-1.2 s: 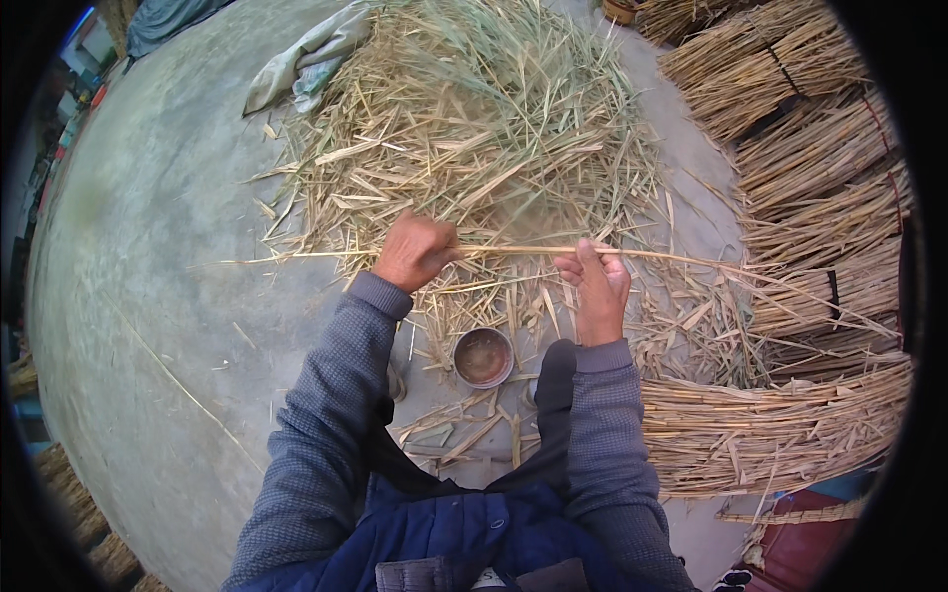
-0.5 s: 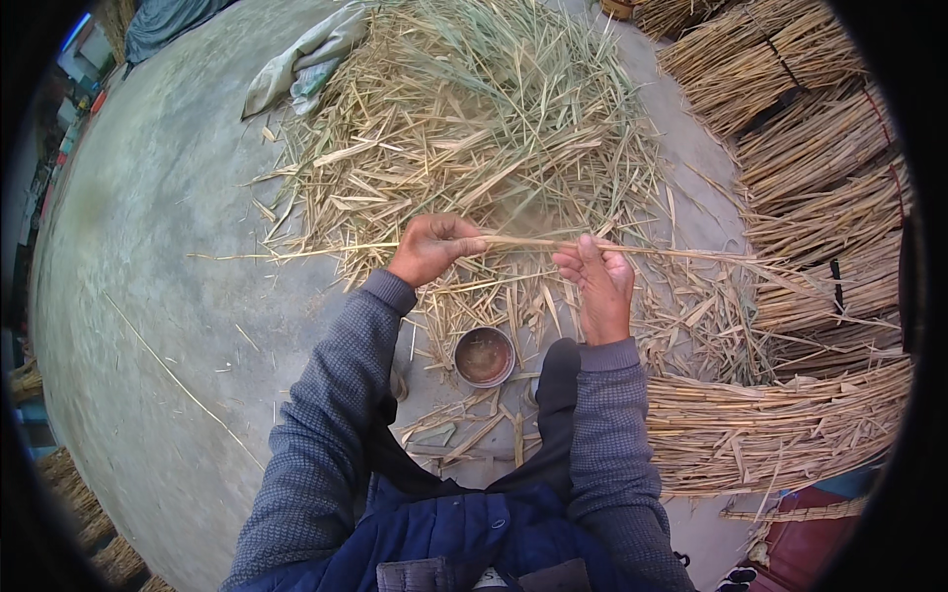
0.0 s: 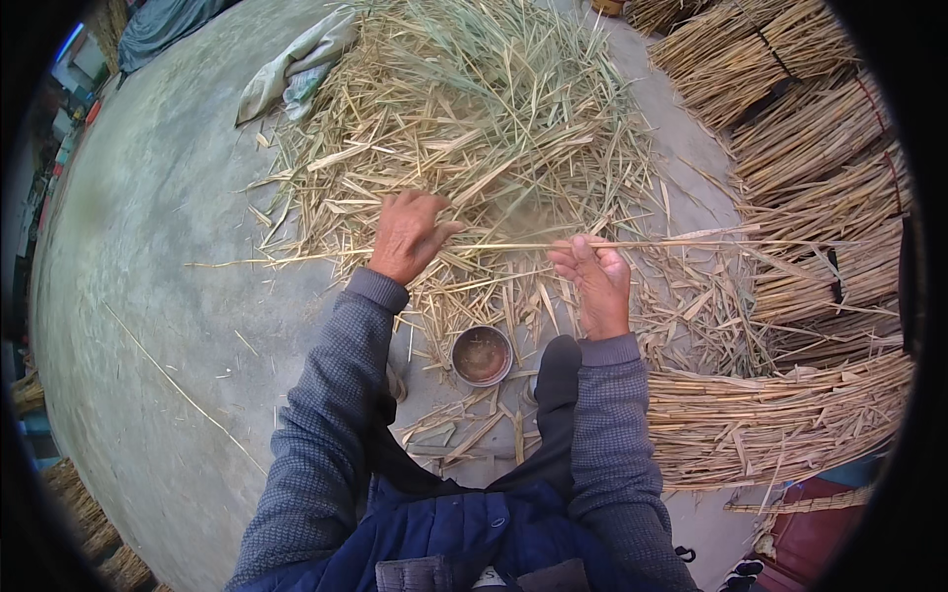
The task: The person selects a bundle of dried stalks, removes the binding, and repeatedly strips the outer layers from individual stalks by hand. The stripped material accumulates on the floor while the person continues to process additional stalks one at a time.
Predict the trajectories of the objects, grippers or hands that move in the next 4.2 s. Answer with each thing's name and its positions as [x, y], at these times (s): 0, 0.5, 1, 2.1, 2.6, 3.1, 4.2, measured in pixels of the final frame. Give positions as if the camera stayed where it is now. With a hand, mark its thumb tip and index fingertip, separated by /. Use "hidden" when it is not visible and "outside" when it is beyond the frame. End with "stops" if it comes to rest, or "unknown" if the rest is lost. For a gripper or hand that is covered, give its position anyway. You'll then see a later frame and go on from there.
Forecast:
narrow dried reed leaf: hidden [661, 233] [669, 217] [641, 224] [525, 179] hidden hidden
long broad dried reed leaf: hidden hidden hidden hidden hidden [687, 267] [529, 69]
left hand: [458, 228]/[447, 211] [504, 253]/[492, 248] [487, 251]/[472, 245] [515, 262]/[510, 259] [446, 206]/[435, 197] [477, 246]/[463, 241] [432, 187]/[425, 186]
right hand: [581, 236]/[574, 236] [567, 233]/[562, 236] [579, 227]/[576, 227] [607, 233]/[589, 225] [616, 239]/[598, 239] [607, 237]/[602, 229] [587, 239]/[583, 240]

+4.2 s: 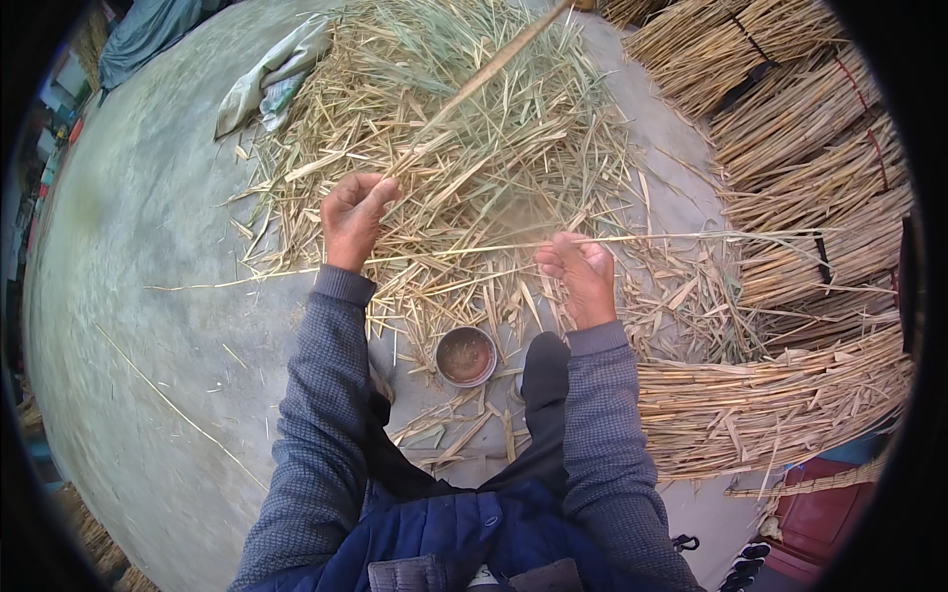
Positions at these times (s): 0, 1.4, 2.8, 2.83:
long thin dried reed stalk: [486, 249] [486, 255] [459, 251] [463, 247]
left hand: [401, 192]/[394, 191] [414, 212]/[404, 210] [464, 254]/[458, 249] [460, 249]/[454, 245]

